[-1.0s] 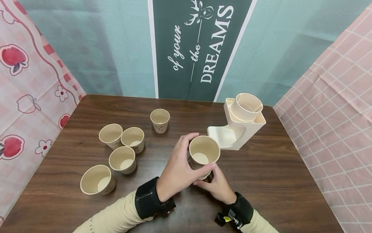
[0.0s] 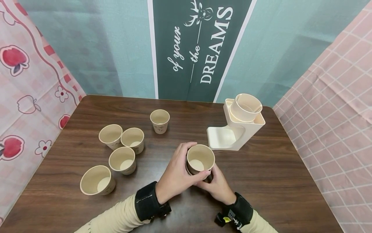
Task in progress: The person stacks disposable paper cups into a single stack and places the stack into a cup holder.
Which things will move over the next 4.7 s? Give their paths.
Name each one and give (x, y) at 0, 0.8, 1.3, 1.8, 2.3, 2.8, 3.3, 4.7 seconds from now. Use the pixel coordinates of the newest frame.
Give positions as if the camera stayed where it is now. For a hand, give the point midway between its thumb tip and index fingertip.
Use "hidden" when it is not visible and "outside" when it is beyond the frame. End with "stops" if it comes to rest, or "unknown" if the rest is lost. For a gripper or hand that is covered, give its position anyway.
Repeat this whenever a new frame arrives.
left hand: (207, 159) (206, 163) (205, 166) (205, 166) (204, 166) (199, 159) (183, 155) (97, 166)

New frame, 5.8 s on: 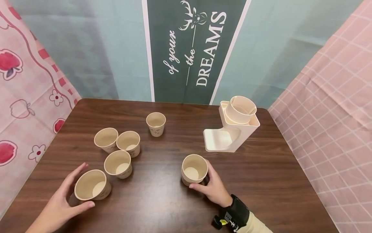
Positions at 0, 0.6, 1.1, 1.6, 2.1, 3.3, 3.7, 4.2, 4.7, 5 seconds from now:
beige paper cup: (93, 186) (93, 186) (92, 188) (86, 184) (82, 176) (91, 157) (114, 154) (138, 152) (164, 152) (175, 153)
left hand: (90, 186) (94, 187) (94, 189) (88, 186) (84, 177) (96, 156) (119, 154) (145, 152) (172, 151) (182, 152)

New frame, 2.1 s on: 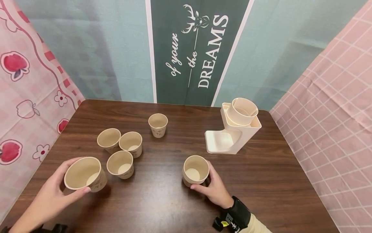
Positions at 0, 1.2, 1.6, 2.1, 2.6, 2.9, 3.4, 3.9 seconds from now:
beige paper cup: (85, 175) (95, 156) (118, 154) (141, 151) (167, 151) (177, 153) (189, 152) (197, 156)
left hand: (87, 176) (99, 156) (122, 154) (148, 152) (174, 151) (184, 152) (196, 151) (205, 155)

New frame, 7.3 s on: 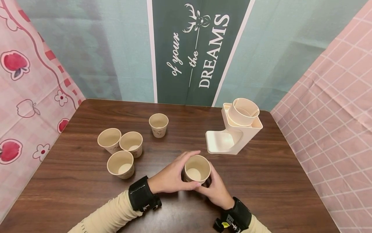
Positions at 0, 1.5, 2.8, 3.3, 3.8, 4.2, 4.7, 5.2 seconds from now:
left hand: (204, 169) (174, 161) (109, 164) (111, 163) (121, 164) stops

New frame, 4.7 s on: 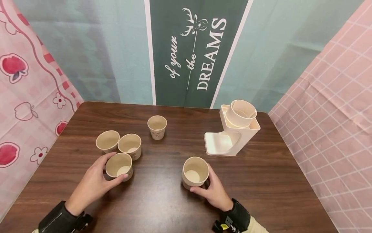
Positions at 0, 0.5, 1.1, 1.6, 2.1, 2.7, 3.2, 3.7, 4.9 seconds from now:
beige paper cup: (119, 167) (119, 168) (122, 165) (123, 162) (119, 153) (139, 154) (160, 155) (179, 155) (200, 162)
left hand: (122, 166) (122, 166) (125, 164) (126, 160) (124, 151) (144, 153) (166, 154) (186, 154) (207, 161)

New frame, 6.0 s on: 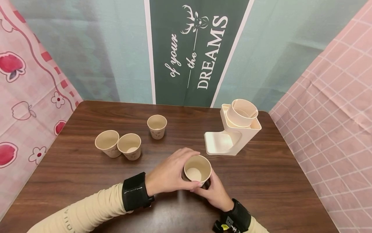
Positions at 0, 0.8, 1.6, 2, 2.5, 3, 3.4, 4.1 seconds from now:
left hand: (204, 171) (203, 171) (203, 171) (196, 166) (177, 166) (150, 165) (122, 163) (98, 156)

